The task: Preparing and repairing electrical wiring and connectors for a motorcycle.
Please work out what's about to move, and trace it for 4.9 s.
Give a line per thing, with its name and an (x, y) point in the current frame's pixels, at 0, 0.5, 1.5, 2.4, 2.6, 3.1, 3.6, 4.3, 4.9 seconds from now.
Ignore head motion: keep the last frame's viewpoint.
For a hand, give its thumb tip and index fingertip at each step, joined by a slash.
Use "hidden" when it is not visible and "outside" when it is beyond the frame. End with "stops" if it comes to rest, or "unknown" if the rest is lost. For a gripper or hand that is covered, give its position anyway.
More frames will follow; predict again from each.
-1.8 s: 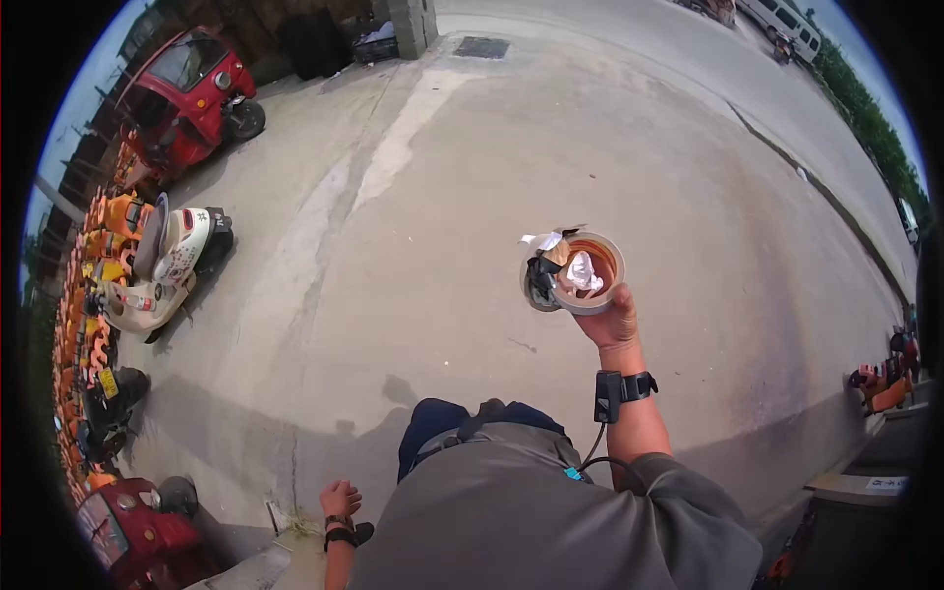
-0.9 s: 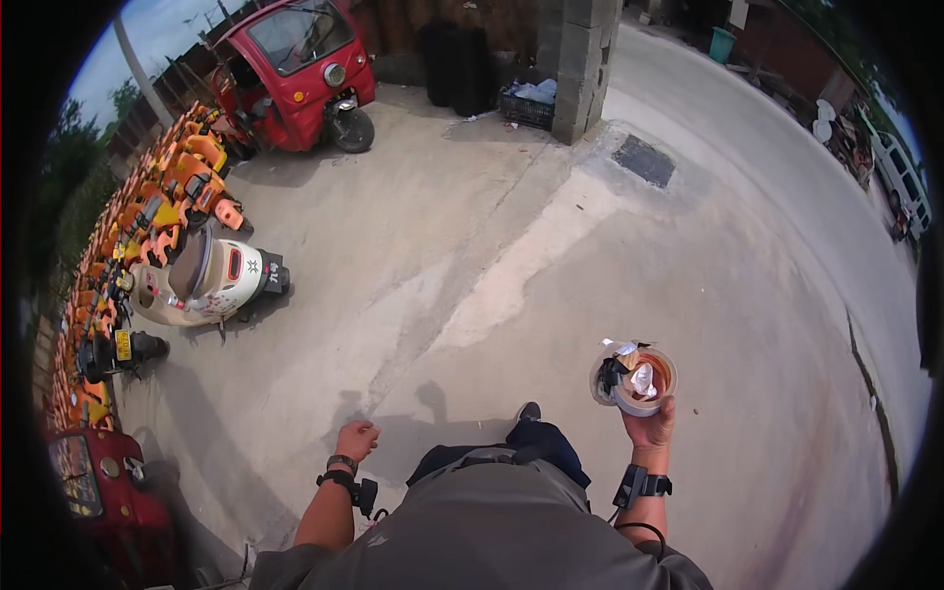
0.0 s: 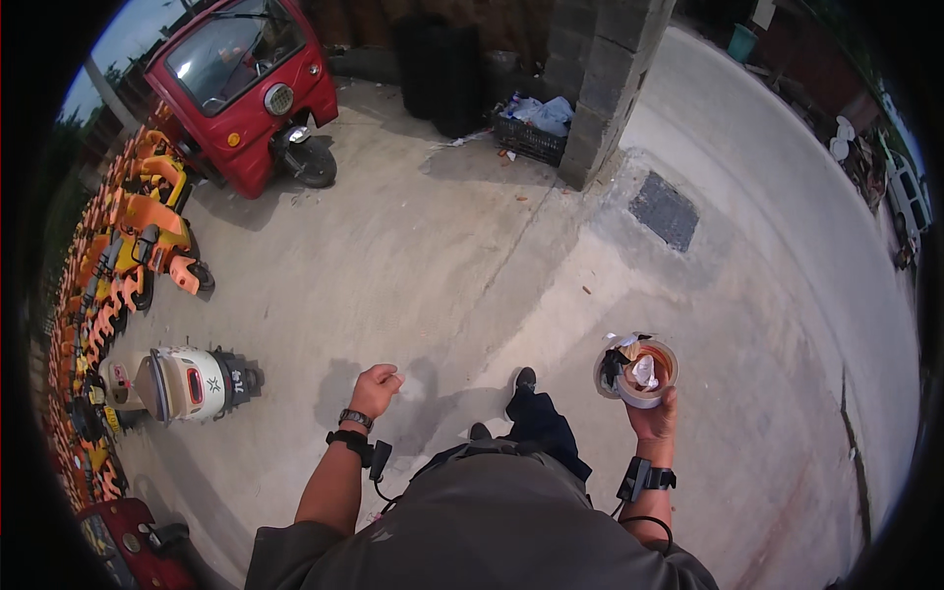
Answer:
stacked disposable food cups with wrappers: (637, 369) (580, 153) (548, 92) (535, 124) (526, 121) stops
green and silver drink can: hidden hidden hidden (539, 71) (539, 71) (544, 72) (541, 72) (522, 108) (520, 158)
left hand: (398, 383)/(394, 377) (373, 353)/(374, 358) (421, 129)/(415, 138) (475, 104)/(472, 108) (477, 105)/(475, 109) (472, 106)/(471, 108) (463, 109)/(462, 111) (516, 110)/(511, 107) (511, 93)/(509, 93)
right hand: (676, 394)/(655, 354) (599, 129)/(582, 131) (551, 73)/(550, 80) (529, 112)/(541, 114) (535, 90)/(540, 88) (543, 75)/(545, 71) (537, 73)/(546, 73) (522, 104)/(527, 112) (523, 148)/(524, 163)

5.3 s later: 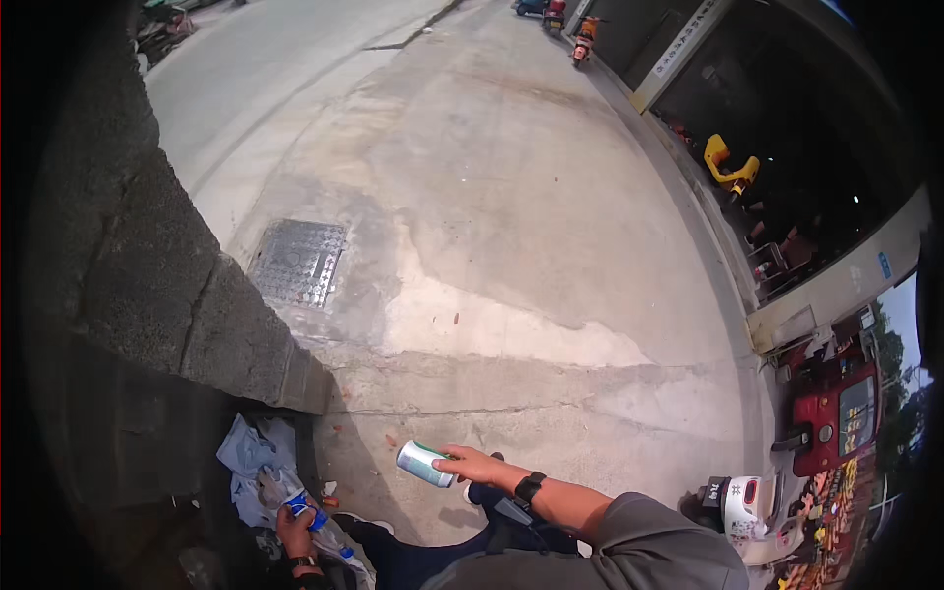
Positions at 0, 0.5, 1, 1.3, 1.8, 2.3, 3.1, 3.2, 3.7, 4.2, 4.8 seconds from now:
green and silver drink can: (426, 463) (678, 338) (732, 292) (747, 261) (728, 208) (731, 222) (709, 175) (710, 167) (701, 143) (679, 122) (672, 100)
empty Pepsi bottle with blue label: (305, 512) (658, 320) (729, 284) (745, 265) (727, 210) (719, 189) (709, 167) (708, 165) (699, 142) hidden hidden
left hand: (310, 512)/(301, 501) (663, 324)/(646, 304) (738, 289)/(719, 282) (751, 264)/(739, 262) (729, 207)/(724, 205) (735, 222)/(725, 215) (712, 175)/(702, 173) (714, 168)/(701, 162) (704, 143)/(693, 140) (681, 121)/(675, 122) (674, 100)/(668, 100)
right hand: (436, 464)/(436, 455) (684, 351)/(673, 338) (741, 292)/(735, 292) (751, 263)/(749, 263) (741, 260)/(736, 264) (750, 312)/(750, 312) (749, 225)/(747, 226) (743, 227)/(741, 229) (726, 186)/(725, 187) (710, 152)/(709, 155) (694, 136)/(694, 138)

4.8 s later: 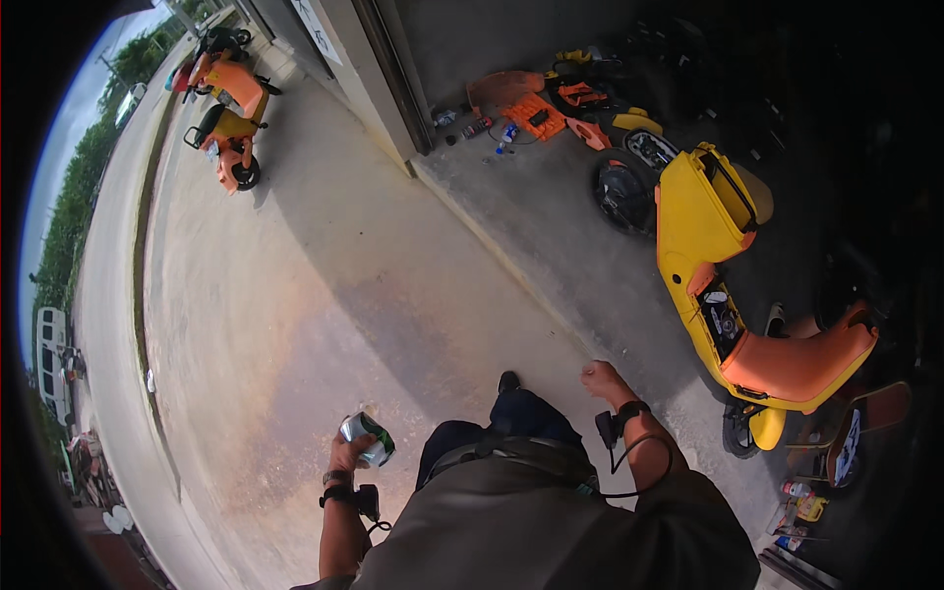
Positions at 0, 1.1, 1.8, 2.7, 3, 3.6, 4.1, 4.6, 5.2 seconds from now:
green and silver drink can: (367, 438) (334, 179) (334, 186) (331, 190) (331, 182) (369, 123) (466, 163) (634, 334) (753, 489)
empty Pepsi bottle with blue label: hidden hidden hidden hidden hidden (374, 123) (465, 165) (627, 333) (749, 488)
empty Pepsi bottle with blue label: (509, 136) (509, 136) (504, 105) (450, 115) (450, 111) (518, 257) (490, 406) (510, 514) (608, 572)
clear water bottle with pale label: (444, 118) (444, 118) (444, 118) (452, 122) (452, 117) (504, 263) (468, 408) (488, 508) (594, 574)
left hand: (372, 441)/(359, 422) (339, 172)/(337, 183) (338, 177)/(331, 193) (336, 182)/(329, 198) (338, 176)/(335, 189) (369, 120)/(387, 121) (465, 163)/(483, 163) (637, 339)/(641, 340) (754, 493)/(753, 487)
right hand: (581, 377)/(582, 376) (493, 160)/(499, 154) (485, 120)/(487, 118) (434, 127)/(437, 129) (436, 127)/(440, 127) (468, 263)/(474, 276) (446, 396)/(448, 400) (472, 508)/(470, 502) (590, 578)/(581, 571)

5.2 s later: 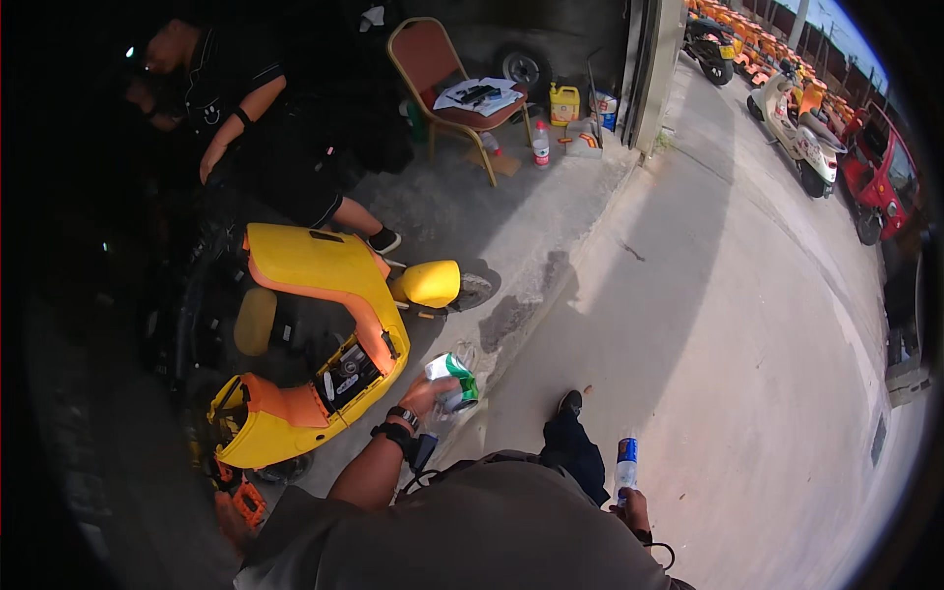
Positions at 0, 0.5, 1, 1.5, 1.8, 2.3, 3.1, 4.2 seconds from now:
green and silver drink can: (453, 379) (446, 275) (405, 127) (364, 149) (350, 135) (336, 114) (254, 139) (198, 171)
empty Pepsi bottle with blue label: (450, 391) (449, 278) (403, 127) (376, 151) (354, 136) (340, 116) (255, 141) (197, 172)
empty Pepsi bottle with blue label: (627, 456) (590, 165) (492, 125) (422, 92) (443, 98) (465, 124) (338, 117) (258, 137)
clear water bottle with pale label: (627, 476) (607, 161) (507, 110) (438, 77) (458, 82) (475, 108) (341, 107) (257, 130)
left hand: (454, 383)/(456, 370) (448, 269)/(442, 269) (405, 123)/(398, 125) (359, 141)/(363, 153) (348, 131)/(353, 136) (336, 110)/(335, 117) (252, 135)/(254, 143) (197, 169)/(198, 174)
right hand: (626, 489)/(624, 489) (621, 194)/(620, 196) (528, 127)/(530, 136) (456, 87)/(457, 95) (467, 92)/(473, 98) (482, 112)/(489, 119) (350, 106)/(357, 110) (261, 130)/(265, 132)

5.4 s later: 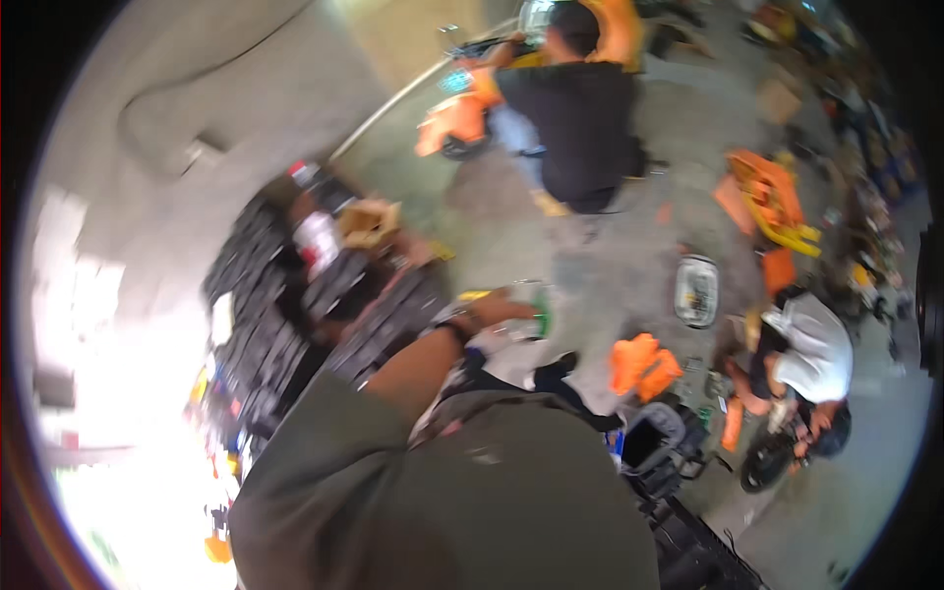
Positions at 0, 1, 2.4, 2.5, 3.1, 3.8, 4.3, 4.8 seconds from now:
green and silver drink can: (527, 311) (635, 134) (684, 35) (691, 32) (766, 75) (777, 108) stops
empty Pepsi bottle with blue label: hidden (631, 141) (684, 41) (691, 36) (759, 73) (773, 96) stops
empty Pepsi bottle with blue label: hidden (732, 279) (792, 83) (791, 83) (784, 92) stops
clear water bottle with pale label: hidden hidden (797, 92) (798, 96) (787, 85) (774, 75) stops
left hand: (529, 314)/(513, 292) (704, 92)/(700, 97) (730, 15)/(727, 19) (736, 12)/(733, 17) (791, 42)/(784, 43) (748, 21)/(745, 21) (727, 11)/(726, 11) (729, 11)/(727, 12)
right hand: (608, 477)/(601, 474) (775, 250)/(769, 259) (806, 61)/(806, 66) (807, 63)/(808, 68) (803, 89)/(804, 96) (785, 77)/(785, 83) (782, 81)/(781, 80) (775, 69)/(774, 70)

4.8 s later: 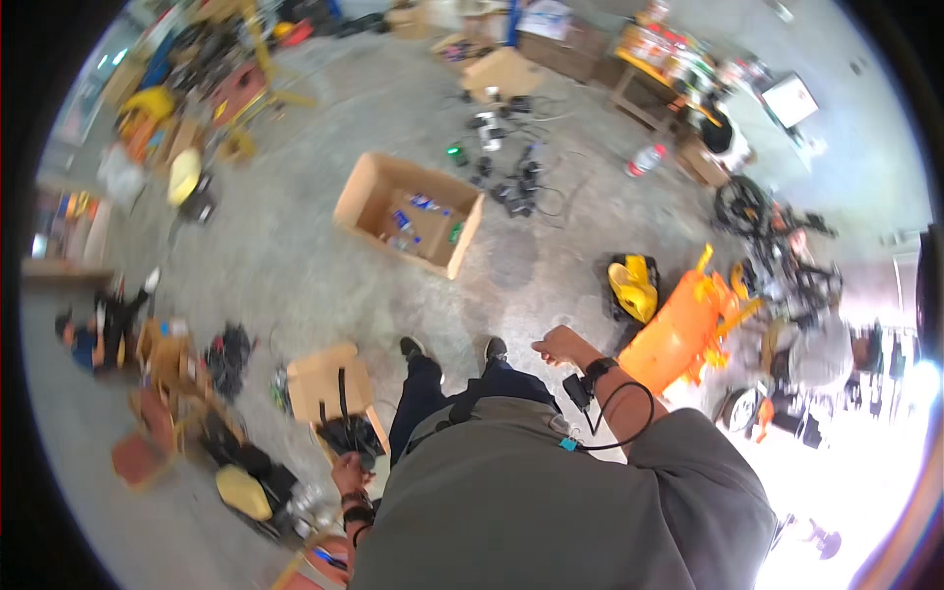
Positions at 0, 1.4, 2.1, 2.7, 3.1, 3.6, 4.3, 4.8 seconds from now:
left hand: (354, 453)/(360, 454) (229, 298)/(233, 287) (257, 214)/(264, 208) (280, 129)/(284, 130) (318, 49)/(320, 52) outside/(400, 1) (522, 2)/(525, 2) (639, 24)/(648, 22)
right hand: (538, 351)/(547, 357) (368, 315)/(370, 327) (390, 343)/(384, 351) (481, 151)/(477, 164) (366, 166)/(370, 170) (416, 100)/(417, 105) (419, 103)/(419, 109) (600, 50)/(608, 62)

